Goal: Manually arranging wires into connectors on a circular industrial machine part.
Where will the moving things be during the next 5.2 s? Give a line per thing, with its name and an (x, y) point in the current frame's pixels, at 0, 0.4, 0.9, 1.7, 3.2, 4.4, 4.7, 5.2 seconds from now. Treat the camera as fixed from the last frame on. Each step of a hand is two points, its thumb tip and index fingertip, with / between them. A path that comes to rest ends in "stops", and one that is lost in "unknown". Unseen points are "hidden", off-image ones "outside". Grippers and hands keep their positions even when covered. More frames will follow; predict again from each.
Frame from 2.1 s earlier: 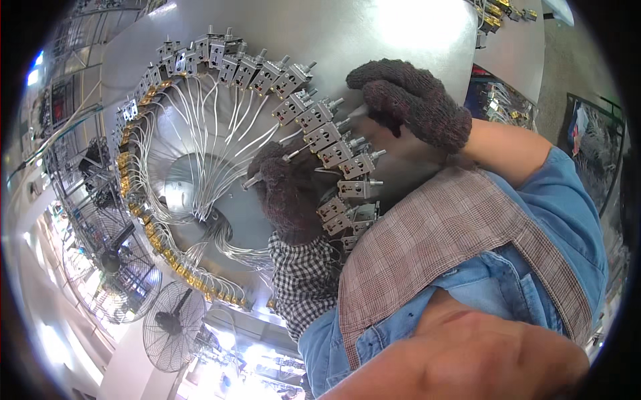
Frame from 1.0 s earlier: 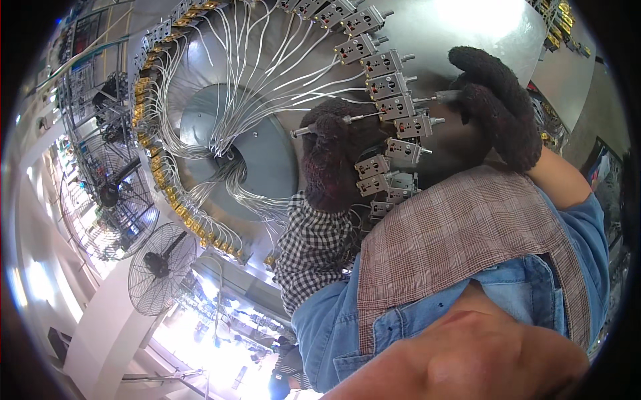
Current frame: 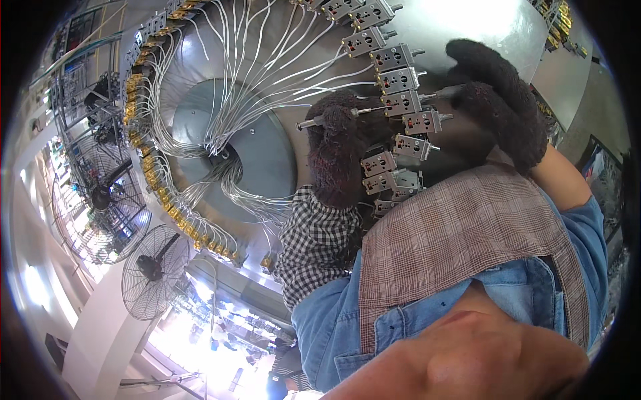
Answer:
slim metal screwdriver: (335, 118) (336, 116) (335, 115) (336, 115) (344, 130) (351, 127) stops
gray-handled adjusting screwdriver: (449, 93) (448, 93) (449, 93) (450, 94) (481, 114) (471, 115) stops
left hand: (335, 108)/(354, 97) (340, 111)/(354, 94) (342, 107)/(365, 96) (333, 106)/(358, 92) (343, 119)/(364, 111) (352, 120)/(365, 105) stops
right hand: (465, 103)/(460, 48) (460, 92)/(450, 58) (472, 81)/(456, 50) (475, 92)/(463, 52) (506, 105)/(493, 70) (501, 113)/(482, 84) (495, 126)/(479, 91) (490, 122)/(489, 93)

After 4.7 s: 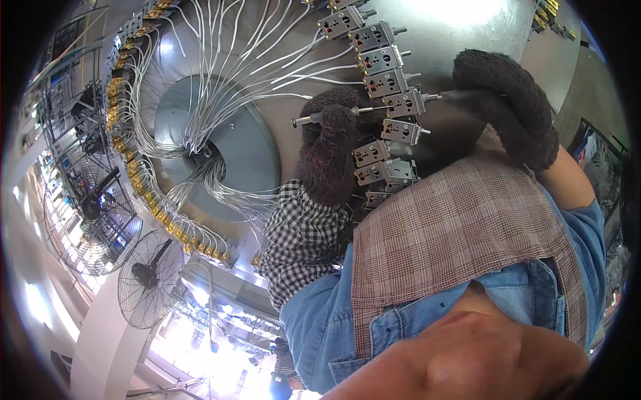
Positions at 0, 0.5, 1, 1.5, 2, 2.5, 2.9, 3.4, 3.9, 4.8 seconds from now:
slim metal screwdriver: (332, 115) (332, 115) (335, 116) (331, 114) (330, 112) (329, 113) (332, 114) (332, 112) (328, 105) outside
left hand: (331, 105)/(346, 94) (331, 106)/(346, 94) (339, 106)/(348, 100) (334, 103)/(348, 94) (332, 102)/(344, 92) (332, 105)/(346, 93) (335, 104)/(348, 91) (339, 100)/(352, 92) (326, 95)/(348, 88) outside
right hand: (482, 105)/(462, 68) (477, 102)/(473, 69) (485, 89)/(464, 62) (479, 84)/(456, 58) (484, 91)/(463, 56) (479, 93)/(460, 53) (474, 77)/(454, 56) (475, 93)/(462, 51) (472, 90)/(457, 53) unknown

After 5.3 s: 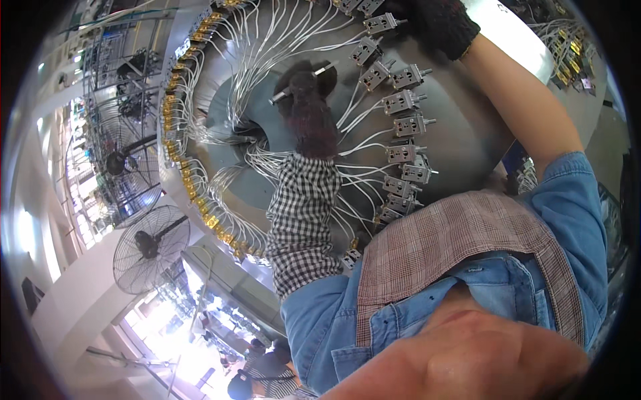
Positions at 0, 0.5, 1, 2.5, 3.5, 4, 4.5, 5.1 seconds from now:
slim metal screwdriver: (301, 83) (313, 50) (321, 45) (323, 34) stops
gray-handled adjusting screwdriver: hidden hidden outside (418, 10) stops
left hand: (298, 73)/(303, 63) (327, 47)/(330, 34) (311, 41)/(327, 30) (322, 26)/(334, 21) (333, 26)/(340, 18) (330, 23)/(347, 14) (325, 24)/(344, 17) (333, 26)/(344, 16)
right hand: outside outside outside outside (435, 19)/outside outside outside (430, 8)/outside

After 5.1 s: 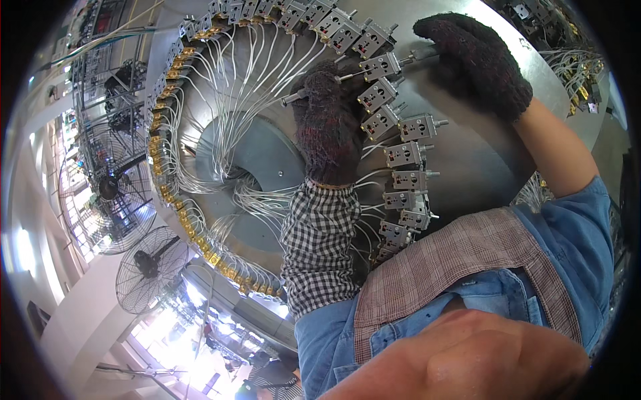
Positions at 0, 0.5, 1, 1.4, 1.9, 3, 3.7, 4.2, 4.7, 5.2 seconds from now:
slim metal screwdriver: (317, 88) (313, 90) (314, 131) (318, 130) (321, 130) (323, 128) (324, 129) (322, 127) (323, 129) (327, 128)
gray-handled adjusting screwdriver: (425, 54) (425, 54) (416, 70) (414, 69) (414, 69) (419, 67) stops
left hand: (323, 80)/(335, 63) (314, 86)/(330, 66) (317, 131)/(323, 105) (315, 131)/(329, 107) (311, 131)/(336, 106) (323, 116)/(334, 104) (321, 122)/(329, 105) (320, 125)/(328, 103) (322, 121)/(330, 102) (338, 118)/(334, 102)
right hand: (435, 55)/(425, 26) (444, 45)/(431, 23) (426, 70)/(403, 35) (425, 43)/(403, 21) (422, 49)/(405, 38) (426, 37)/(410, 32) (419, 34)/(413, 45) (423, 29)/(406, 26) (424, 42)/(404, 28) (410, 29)/(406, 41)

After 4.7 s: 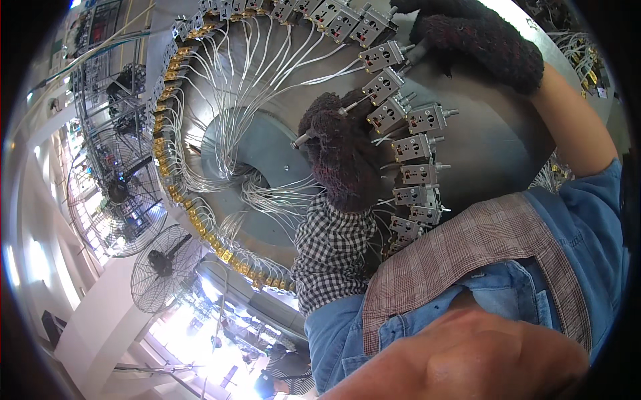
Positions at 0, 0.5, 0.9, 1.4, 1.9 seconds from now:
slim metal screwdriver: (324, 124) (329, 122) (323, 121) (323, 130) (329, 150)
gray-handled adjusting screwdriver: (418, 53) (420, 51) (417, 53) (430, 45) (428, 78)
left hand: (323, 116)/(330, 95) (339, 113)/(335, 95) (321, 119)/(332, 95) (319, 134)/(329, 102) (324, 149)/(331, 125)
right hand: (424, 28)/(403, 14) (409, 15)/(406, 28) (418, 23)/(401, 11) (446, 26)/(423, 1) (444, 59)/(417, 23)

